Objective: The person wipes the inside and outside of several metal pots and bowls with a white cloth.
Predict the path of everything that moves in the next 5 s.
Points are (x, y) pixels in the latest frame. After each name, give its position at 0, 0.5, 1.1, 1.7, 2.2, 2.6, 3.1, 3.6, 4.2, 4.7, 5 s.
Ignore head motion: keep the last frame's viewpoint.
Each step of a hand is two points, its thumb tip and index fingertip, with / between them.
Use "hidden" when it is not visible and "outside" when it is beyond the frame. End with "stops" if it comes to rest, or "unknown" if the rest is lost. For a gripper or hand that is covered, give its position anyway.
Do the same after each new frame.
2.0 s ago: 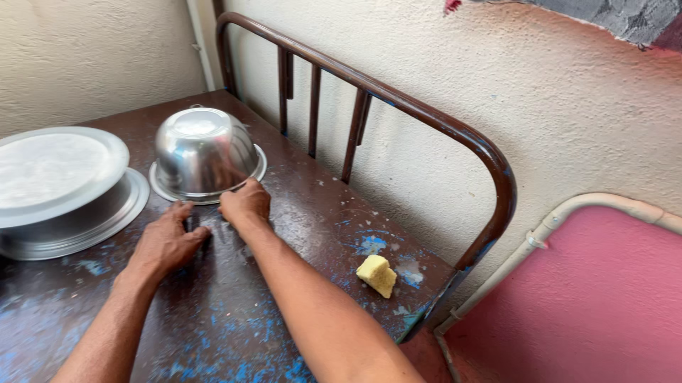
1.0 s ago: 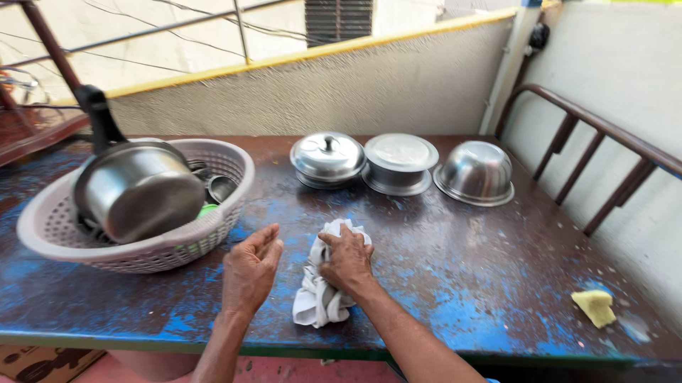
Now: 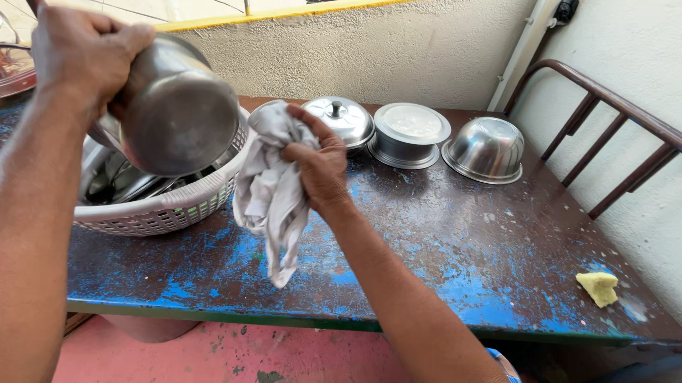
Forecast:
white cloth: (274, 183) (266, 174) (384, 162) (321, 183) (318, 172) (289, 196) (325, 220) (325, 202) (285, 235) (303, 202) (303, 197)
steel saucepan with black handle: (170, 106) (135, 71) (308, 189) (281, 183) (271, 190) (243, 184) (280, 174) (277, 173) (277, 180) (261, 175) (259, 177)
left hand: (147, 33)/(130, 37) (210, 20)/(196, 27) (318, 190)/(308, 184) (289, 208)/(277, 193) (251, 206)/(237, 168) (242, 184)/(228, 161) (261, 190)/(260, 165) (271, 208)/(254, 162) (255, 224)/(251, 166) (267, 195)/(245, 167) (260, 202)/(236, 176)
right hand: (285, 152)/(288, 109) (291, 135)/(294, 93) (409, 151)/(413, 117) (321, 161)/(318, 127) (335, 153)/(339, 125) (270, 195)/(276, 163) (257, 221)/(265, 190) (267, 218)/(257, 199) (250, 210)/(240, 186) (255, 226)/(250, 208) (265, 229)/(249, 210)

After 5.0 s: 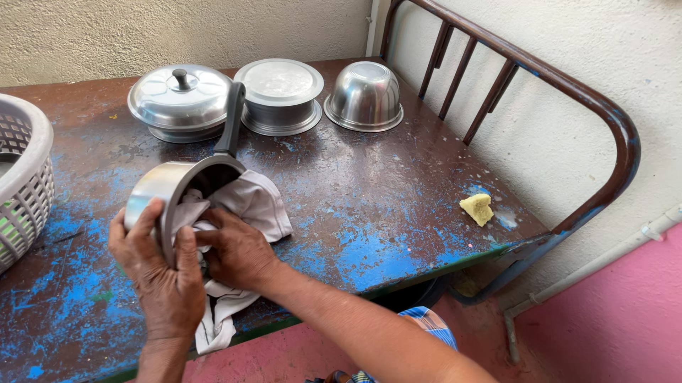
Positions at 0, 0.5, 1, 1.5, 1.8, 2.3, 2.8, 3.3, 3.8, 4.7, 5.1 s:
white cloth: (243, 213) (237, 200) (232, 198) (232, 229) (225, 214) (218, 258) (216, 223) (221, 207) (222, 266) (208, 215) (215, 223)
steel saucepan with black handle: (181, 200) (181, 192) (186, 189) (176, 195) (180, 200) (169, 206) (170, 205) (162, 208) (168, 205) stops
left hand: (186, 229)/(152, 202) (199, 223)/(154, 197) (216, 232)/(158, 189) (199, 222)/(119, 202) (166, 219)/(116, 204) (161, 231)/(107, 221) (166, 233)/(112, 223) (165, 237)/(109, 225) (162, 237)/(104, 225) (184, 241)/(125, 232) (168, 241)/(106, 230)
right hand: (205, 255)/(181, 237) (195, 237)/(184, 217) (201, 249)/(194, 220) (184, 230)/(181, 208) (201, 267)/(170, 238) (162, 252)/(147, 245) (172, 263)/(165, 231) (196, 258)/(180, 232) (163, 242)/(180, 229) (185, 252)/(188, 218) (181, 259)/(184, 231)

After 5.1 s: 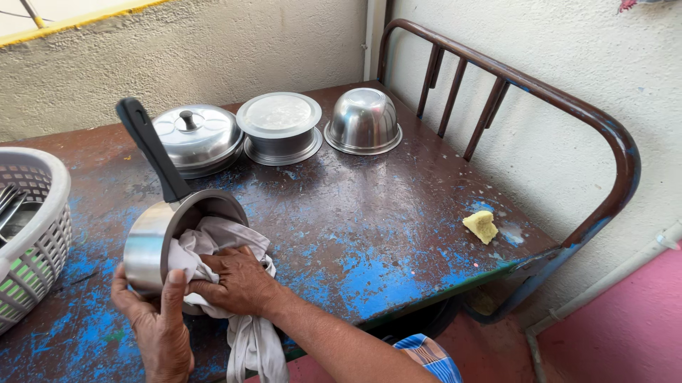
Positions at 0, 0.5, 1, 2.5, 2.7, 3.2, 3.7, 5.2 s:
white cloth: (224, 255) (223, 251) (235, 298) (236, 249) (243, 306) (246, 271) (232, 254) (237, 305)
left hand: (178, 276)/(123, 268) (194, 275)/(133, 261) (208, 268)/(120, 244) (210, 278)/(125, 249) (210, 277)/(123, 246) (213, 280)/(128, 247) (211, 282)/(128, 248) (211, 286)/(127, 252)
right hand: (192, 292)/(196, 264) (200, 287)/(202, 257) (194, 273)/(191, 262) (204, 267)/(201, 251) (199, 277)/(200, 266) (203, 288)/(210, 268) (201, 270)/(200, 243) (199, 282)/(188, 269)

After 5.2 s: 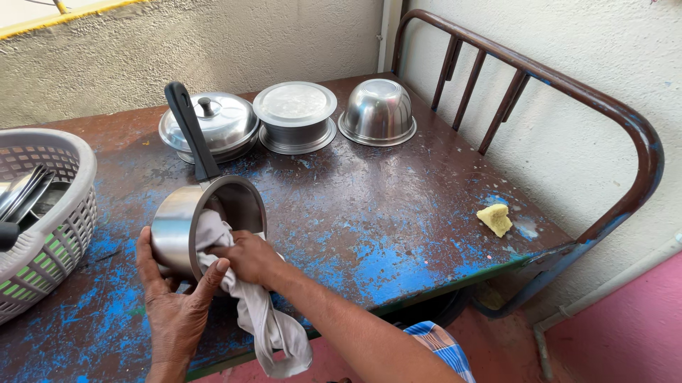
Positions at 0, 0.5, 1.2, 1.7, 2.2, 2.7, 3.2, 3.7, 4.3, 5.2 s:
white cloth: (247, 289) (244, 291) (250, 294) (247, 254) (247, 246) (247, 242) (245, 240) (247, 244) (250, 242) (244, 254)
left hand: (225, 268)/(144, 233) (225, 268)/(142, 232) (222, 273)/(137, 235) (196, 257)/(137, 235) (203, 257)/(165, 227) (200, 265)/(161, 234) (205, 270)/(161, 239) (208, 268)/(163, 237) (214, 268)/(168, 236) (203, 262)/(160, 232)
right hand: (211, 265)/(201, 253) (206, 248)/(201, 252) (212, 279)/(218, 260) (230, 260)/(218, 249) (231, 255)/(220, 242) (231, 257)/(219, 239) (232, 260)/(222, 244) (233, 258)/(220, 237) (232, 256)/(219, 238) (224, 263)/(220, 249)

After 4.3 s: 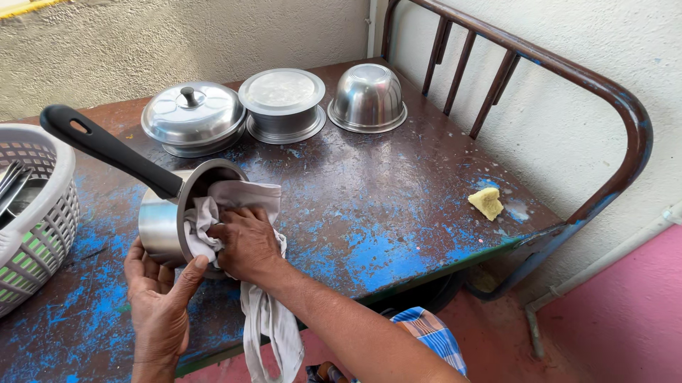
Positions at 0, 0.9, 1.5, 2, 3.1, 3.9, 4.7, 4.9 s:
white cloth: (240, 234) (235, 246) (238, 255) (228, 250) (204, 287) (203, 266) (202, 266) (205, 278)
left hand: (202, 262)/(153, 230) (190, 256)/(145, 226) (179, 245)/(159, 229) (165, 253)/(156, 233) (153, 250)/(130, 226) (159, 252)/(132, 230) (155, 251)/(129, 231) (145, 247)/(124, 230)
right hand: (222, 249)/(208, 231) (215, 256)/(210, 242) (207, 252)/(207, 249) (214, 268)/(205, 246) (181, 249)/(168, 249) (187, 223)/(175, 224) (187, 220)/(167, 228) (174, 256)/(166, 258)

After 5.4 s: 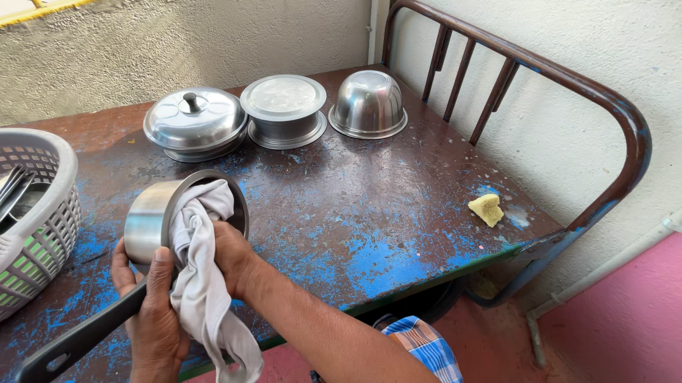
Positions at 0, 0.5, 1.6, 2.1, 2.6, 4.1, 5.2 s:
white cloth: (205, 271) (219, 253) (250, 251) (244, 248) (268, 250) (249, 276) (261, 260)
left hand: (162, 253)/(127, 234) (164, 249)/(130, 231) (164, 244)/(132, 226) (160, 244)/(128, 228) (163, 248)/(130, 229) (160, 245)/(134, 225) (177, 242)/(140, 223)
right hand: (181, 239)/(168, 248) (208, 264)/(202, 251) (241, 212)/(243, 190) (215, 243)/(219, 228) (190, 264)/(201, 262) (184, 269)/(169, 260) (204, 239)/(209, 231)

